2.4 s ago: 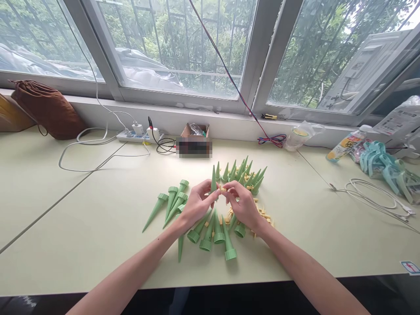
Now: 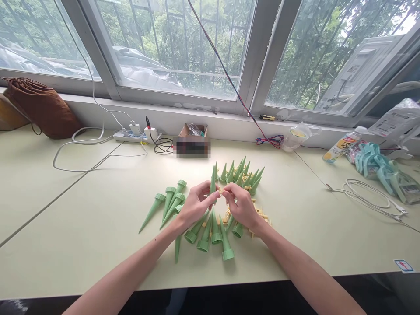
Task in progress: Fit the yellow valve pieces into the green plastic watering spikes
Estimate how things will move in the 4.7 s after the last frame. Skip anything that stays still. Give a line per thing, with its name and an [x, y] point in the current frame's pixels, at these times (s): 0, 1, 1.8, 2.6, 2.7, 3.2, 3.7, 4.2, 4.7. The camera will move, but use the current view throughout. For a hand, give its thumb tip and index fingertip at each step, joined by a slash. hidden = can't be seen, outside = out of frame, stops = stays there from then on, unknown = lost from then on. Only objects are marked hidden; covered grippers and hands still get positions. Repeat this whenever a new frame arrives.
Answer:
small yellow valve piece: [220, 192] [220, 191] [221, 191] [221, 194] [221, 196] [221, 200] [221, 199] [219, 199] [217, 199]
left hand: [222, 192]/[221, 192] [221, 190]/[222, 190] [221, 193]/[223, 189] [219, 189]/[227, 185] [219, 189]/[228, 185] [219, 189]/[227, 199] [220, 189]/[226, 201] [218, 188]/[222, 198] [217, 192]/[222, 190]
right hand: [224, 191]/[224, 198] [225, 193]/[222, 197] [225, 193]/[223, 197] [220, 196]/[220, 198] [220, 197]/[221, 200] [220, 199]/[221, 206] [219, 199]/[222, 205] [217, 199]/[221, 204] [217, 200]/[221, 208]

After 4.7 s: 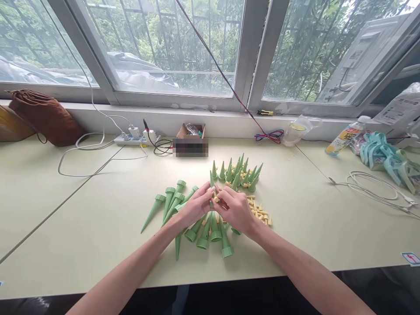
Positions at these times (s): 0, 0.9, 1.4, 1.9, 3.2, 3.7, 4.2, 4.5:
green plastic watering spike: [213, 186] [211, 187] [210, 186] [208, 183] [209, 183] [209, 186] [201, 181] [214, 172]
small yellow valve piece: [215, 198] [214, 200] [215, 200] [216, 195] [218, 187] [216, 188] [205, 182] hidden
left hand: [215, 191]/[220, 189] [215, 189]/[220, 194] [216, 190]/[219, 194] [216, 187]/[219, 188] [217, 189]/[218, 185] [215, 191]/[216, 187] [203, 184]/[204, 181] [213, 179]/[212, 179]
right hand: [215, 198]/[219, 206] [215, 199]/[219, 211] [216, 200]/[220, 210] [215, 197]/[217, 200] [223, 185]/[220, 188] [221, 187]/[226, 196] [216, 194]/[221, 204] [214, 196]/[219, 205]

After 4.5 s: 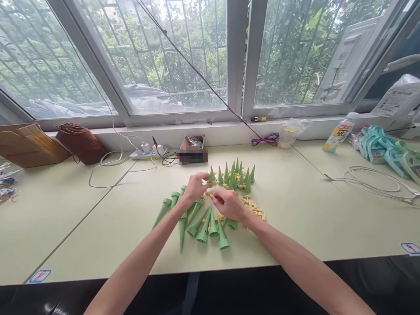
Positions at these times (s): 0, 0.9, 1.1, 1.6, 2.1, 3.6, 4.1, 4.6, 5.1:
green plastic watering spike: [193, 199] [193, 199] [193, 199] hidden hidden [213, 186] [213, 186] [207, 188] [205, 190]
left hand: [212, 183]/[213, 183] [203, 173]/[203, 171] [199, 178]/[200, 180] [209, 191]/[205, 192] [206, 182]/[205, 185] [209, 180]/[213, 180] [210, 181]/[212, 183] [204, 176]/[204, 180] [204, 177]/[206, 178]
right hand: [213, 197]/[218, 204] [215, 194]/[219, 203] [217, 192]/[217, 199] [219, 191]/[221, 194] [220, 189]/[223, 195] [216, 194]/[218, 183] [215, 195]/[217, 185] [221, 191]/[218, 188] [219, 198]/[212, 192]

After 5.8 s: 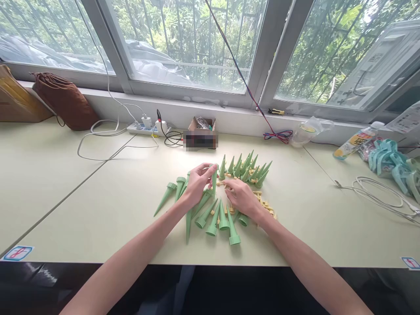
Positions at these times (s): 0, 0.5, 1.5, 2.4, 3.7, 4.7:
green plastic watering spike: [214, 181] [218, 181] [221, 181] [223, 184] [224, 186] [225, 189]
small yellow valve piece: [220, 183] [223, 184] [230, 174] [230, 177] stops
left hand: [218, 166]/[218, 169] [221, 168]/[222, 170] [220, 167]/[225, 172] [223, 170]/[227, 174] [224, 173]/[225, 176] [228, 177]/[227, 179]
right hand: [227, 190]/[220, 183] [226, 192]/[220, 186] [238, 178]/[230, 175] [237, 179]/[230, 176] [235, 179]/[231, 176] [235, 179]/[233, 177]

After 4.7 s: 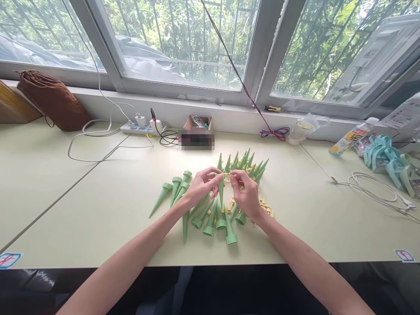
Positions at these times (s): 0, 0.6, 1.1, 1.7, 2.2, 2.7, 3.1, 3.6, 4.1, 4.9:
left hand: [224, 176]/[224, 178] [220, 171]/[220, 174] [222, 173]/[221, 176] [223, 173]/[221, 177] [223, 175]/[221, 178] [223, 174]/[221, 178] [218, 168]/[215, 176] [219, 169]/[219, 178] [224, 174]/[221, 178] [223, 173]/[221, 179]
right hand: [232, 178]/[229, 176] [226, 181]/[225, 172] [226, 181]/[223, 175] [226, 180]/[223, 177] [225, 181]/[223, 184] [225, 181]/[224, 188] [223, 185]/[221, 178] [223, 185]/[221, 180] [226, 182]/[224, 186] [226, 181]/[226, 183]

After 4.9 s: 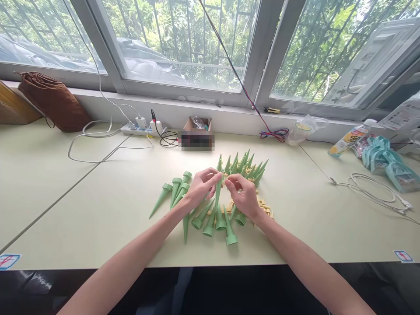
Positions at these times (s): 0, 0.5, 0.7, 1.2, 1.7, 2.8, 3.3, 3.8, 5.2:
left hand: [223, 174]/[221, 179] [220, 172]/[218, 178] [220, 171]/[218, 179] [221, 173]/[219, 180] [223, 175]/[219, 180] [217, 167]/[215, 181] [219, 169]/[217, 185] [220, 171]/[218, 184] [227, 179]/[224, 185]

